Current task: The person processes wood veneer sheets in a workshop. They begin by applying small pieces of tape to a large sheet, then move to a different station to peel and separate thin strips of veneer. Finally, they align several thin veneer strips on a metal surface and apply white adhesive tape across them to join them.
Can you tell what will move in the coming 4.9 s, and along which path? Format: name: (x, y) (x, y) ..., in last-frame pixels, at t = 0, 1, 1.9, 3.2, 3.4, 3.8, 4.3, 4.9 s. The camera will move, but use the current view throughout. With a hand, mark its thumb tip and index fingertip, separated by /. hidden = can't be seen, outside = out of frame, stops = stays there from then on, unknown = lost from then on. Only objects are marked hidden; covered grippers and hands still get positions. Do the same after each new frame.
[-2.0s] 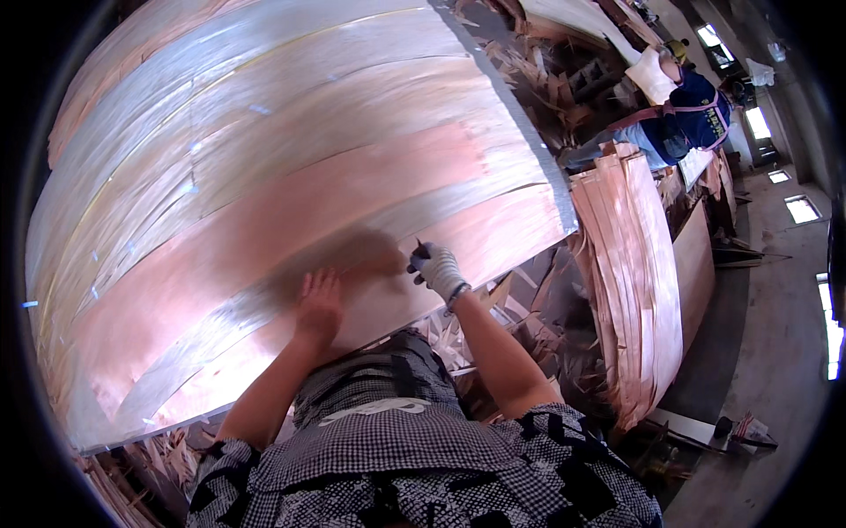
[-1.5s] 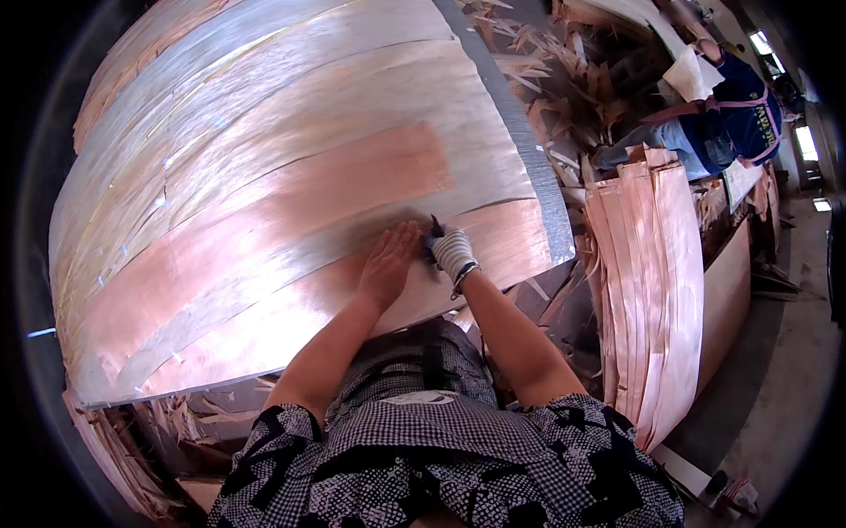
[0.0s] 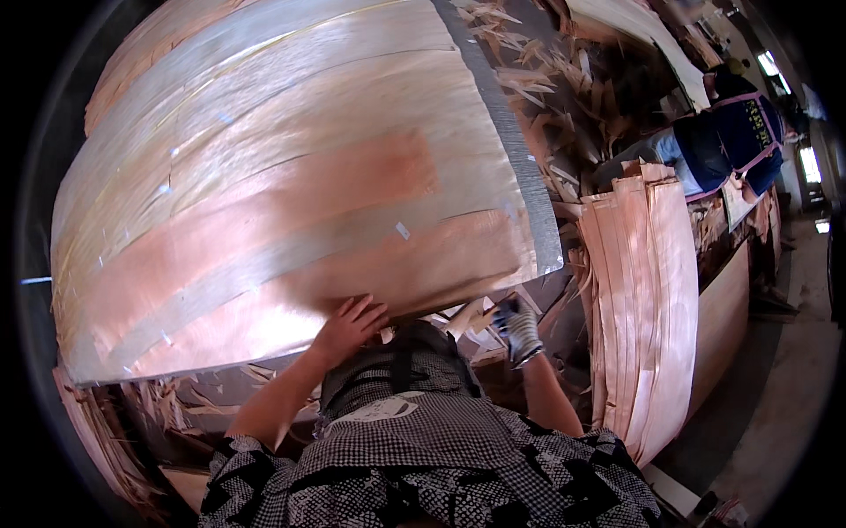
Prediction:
wide pink veneer strip: (264, 211) (264, 211) (264, 211) (104, 271) (76, 317) (68, 339) (52, 354) hidden
small dark knife: (502, 313) (445, 230) hidden hidden hidden hidden hidden hidden
narrow veneer offcut: (357, 323) (283, 284) (234, 428) hidden hidden hidden hidden hidden
left hand: (370, 336)/(386, 320) (345, 261)/(342, 247) (251, 423)/(245, 411) (222, 471)/(225, 470) (179, 463)/(181, 461) (135, 445)/(136, 441) (136, 454)/(139, 451) (88, 422)/(88, 416)
right hand: (502, 303)/(503, 304) (395, 238)/(388, 228) (288, 335)/(289, 326) (62, 276)/(61, 261) unknown

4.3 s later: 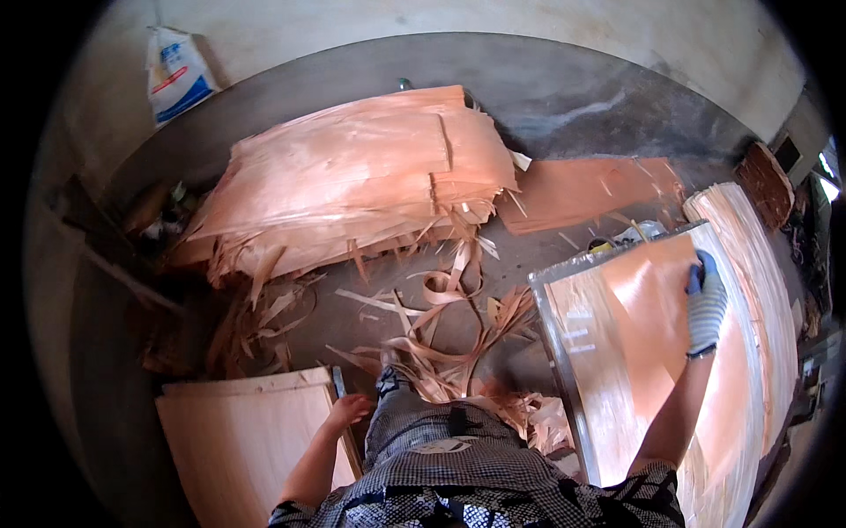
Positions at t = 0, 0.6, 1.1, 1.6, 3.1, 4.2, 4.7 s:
large pale taped veneer sheet: (648, 416) (648, 416) (648, 416) (648, 416) (648, 416) (730, 332) (764, 263)
wide pink veneer strip: (658, 317) (455, 138) (370, 86) (312, 133) stops
long bamboo stick: (671, 266) (671, 266) (671, 266) (671, 266) (746, 319) (706, 222) (718, 302)
left hand: (367, 398)/(370, 397) (404, 225)/(413, 227) (315, 138)/(312, 133) (380, 199)/(392, 183) (615, 187)/(617, 192) (703, 245)/(706, 245) (735, 232)/(732, 236)
right hand: (702, 273)/(705, 258) (439, 74)/(442, 70) (404, 145)/(403, 132) (490, 263)/(498, 268) (674, 275)/(672, 289) (636, 189)/(634, 197) (625, 193)/(624, 198)

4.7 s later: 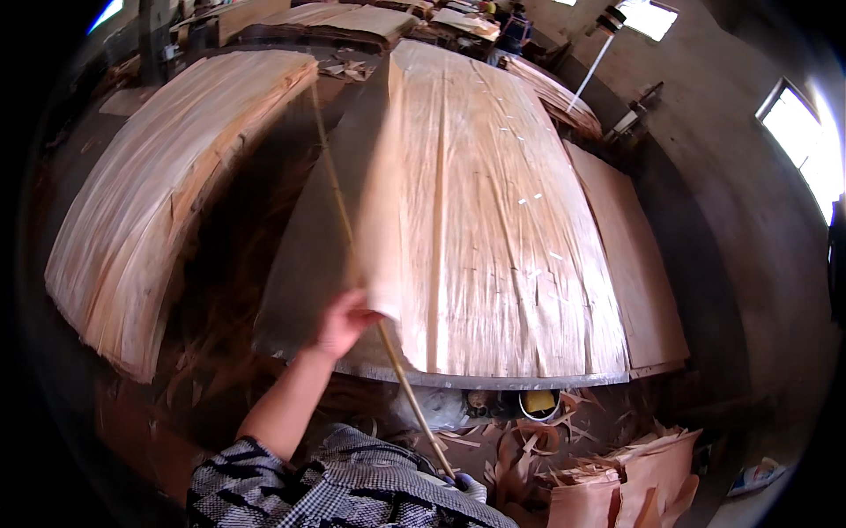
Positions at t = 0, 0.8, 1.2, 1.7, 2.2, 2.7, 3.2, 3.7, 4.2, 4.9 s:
large pale taped veneer sheet: (482, 205) (495, 210) (574, 256) (637, 267) (664, 280) (675, 284) (655, 278) (655, 285) (636, 294) (628, 297)
long bamboo stick: (352, 251) (538, 238) (671, 360) (695, 364) (704, 362) (711, 360) (715, 359) (707, 353) hidden hidden
small dark knife: hidden (490, 435) (588, 411) (658, 397) (699, 379) (701, 366) (703, 350) (689, 355) hidden hidden
left hand: (357, 297)/(372, 299) (331, 339)/(330, 347) (429, 342)/(428, 345) (564, 347)/(560, 353) (625, 358)/(620, 365) (612, 360)/(609, 380) (604, 368)/(605, 369) (621, 359)/(618, 359) (616, 363)/(612, 364) (590, 373)/(584, 371)
right hand: (446, 484)/(450, 478) (497, 388)/(490, 396) (597, 372)/(586, 377) (667, 368)/(663, 373) (701, 365)/(699, 366) (704, 354)/(702, 355) (706, 343)/(704, 344) (689, 348)/(688, 348) (666, 361)/(666, 361) (666, 359)/(666, 360)

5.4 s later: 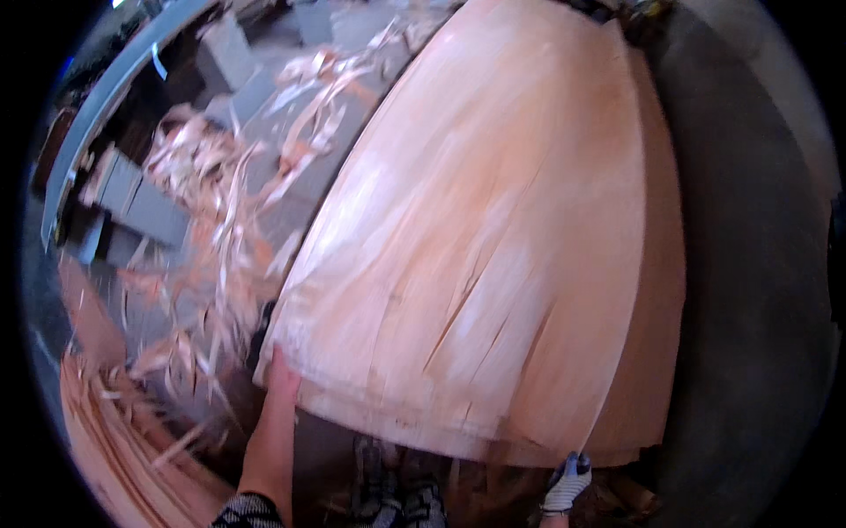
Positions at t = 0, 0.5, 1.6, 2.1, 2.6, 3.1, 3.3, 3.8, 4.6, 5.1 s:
large pale taped veneer sheet: (476, 224) (454, 299) (460, 333) (497, 305) (515, 273) (539, 259) (523, 253) (536, 281) (535, 201) (535, 201)
long bamboo stick: hidden hidden hidden (516, 481) (541, 473) (618, 475) (615, 477) (596, 464) (716, 359) (715, 209)
left hand: (274, 342)/(289, 338) (296, 358)/(302, 359) (282, 357)/(282, 360) (391, 426)/(400, 415) (392, 420)/(406, 405) (377, 410)/(379, 395) (352, 398)/(351, 385) (369, 406)/(364, 386) (445, 525)/(445, 515) outside/(362, 524)
right hand: (575, 451)/(573, 454) (579, 455)/(590, 447) (568, 456)/(579, 448) outside/(474, 527) (510, 488)/(513, 487) (577, 500)/(576, 504) (578, 496)/(578, 500) (567, 487)/(571, 488) (621, 518)/(621, 521) (631, 486)/(629, 496)

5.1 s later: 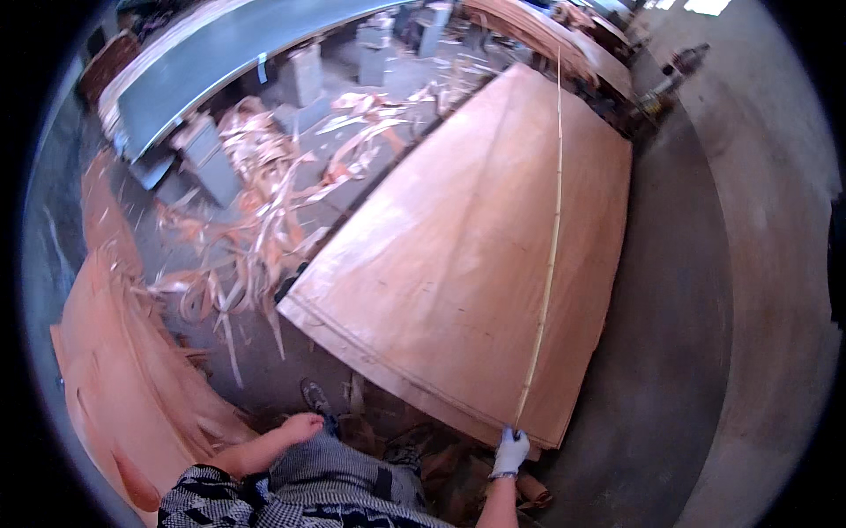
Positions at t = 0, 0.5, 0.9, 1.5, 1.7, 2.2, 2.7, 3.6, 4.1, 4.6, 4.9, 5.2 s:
long bamboo stick: (554, 251) (483, 158) (398, 82) (242, 31) (218, 37) (161, 47) (140, 67) (127, 63) (127, 63) (127, 63) (151, 30) (87, 117)
large wrinkled veneer sheet: hidden (155, 53) (155, 53) (155, 53) (155, 53) (155, 53) (155, 53) (138, 84) (136, 73) (144, 66) (154, 66) (144, 69)
small dark knife: hidden (389, 331) (269, 194) (160, 131) (142, 127) (109, 104) (100, 116) (99, 130) hidden hidden hidden hidden
left hand: (319, 427)/(319, 423) (204, 384)/(208, 385) (164, 324)/(169, 327) (103, 267)/(107, 269) (84, 222)/(88, 224) (77, 240)/(79, 246) (64, 216)/(64, 222) (55, 188)/(55, 193) (80, 110)/(82, 110) (97, 99)/(96, 102) (100, 92)/(99, 94) (100, 94)/(99, 96)
right hand: (505, 426)/(504, 435) (412, 269)/(407, 285) (291, 137)/(287, 149) (171, 94)/(170, 101) (152, 94)/(151, 99) (114, 87)/(113, 91) (105, 103)/(105, 105) (100, 125)/(102, 124) (91, 117)/(94, 115) (90, 114)/(92, 113) (90, 130)/(92, 131) (88, 121)/(91, 119)

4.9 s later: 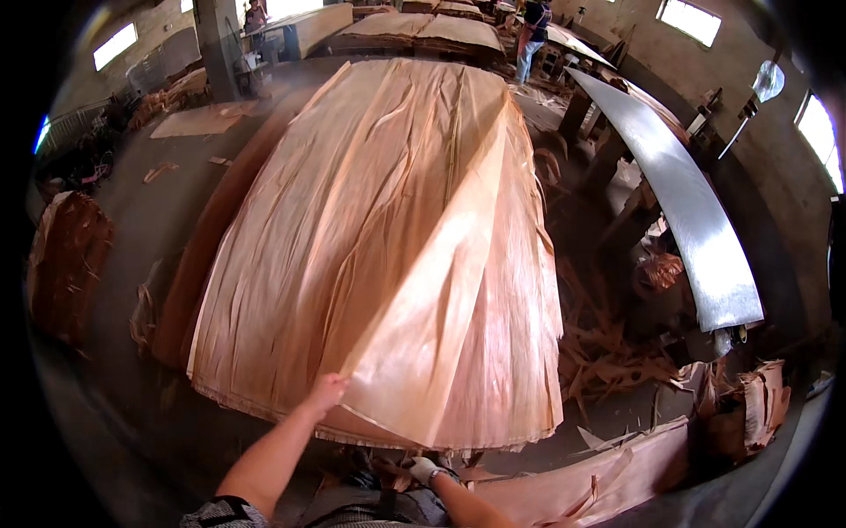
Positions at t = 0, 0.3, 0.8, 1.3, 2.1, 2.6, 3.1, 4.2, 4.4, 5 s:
long bamboo stick: (456, 145) (364, 471) (432, 498) (509, 498) (500, 502) hidden hidden (389, 520) (367, 516) hidden
large wrinkled veneer sheet: (403, 238) (337, 253) (314, 267) (303, 298) (314, 272) (321, 267) (292, 269) (231, 316) (227, 289) (245, 281)
small dark knife: hidden hidden (411, 497) (466, 508) (487, 499) (456, 490) (426, 481) (336, 511) (339, 507) hidden
left hand: (328, 387)/(331, 394) (279, 390)/(281, 396) (325, 427)/(345, 446) (283, 421)/(305, 432) (271, 424)/(270, 419) (323, 433)/(324, 434) (324, 443)/(320, 437) (257, 429)/(254, 418) (219, 417)/(212, 406) (215, 405)/(203, 396)
right hand: (391, 471)/(387, 467) (369, 471)/(372, 459) (416, 453)/(416, 452) (474, 451)/(483, 454) (485, 450)/(494, 452) (498, 440)/(506, 444) (431, 451)/(437, 457) (338, 464)/(345, 471) (342, 463)/(348, 473) (357, 468)/(359, 471)

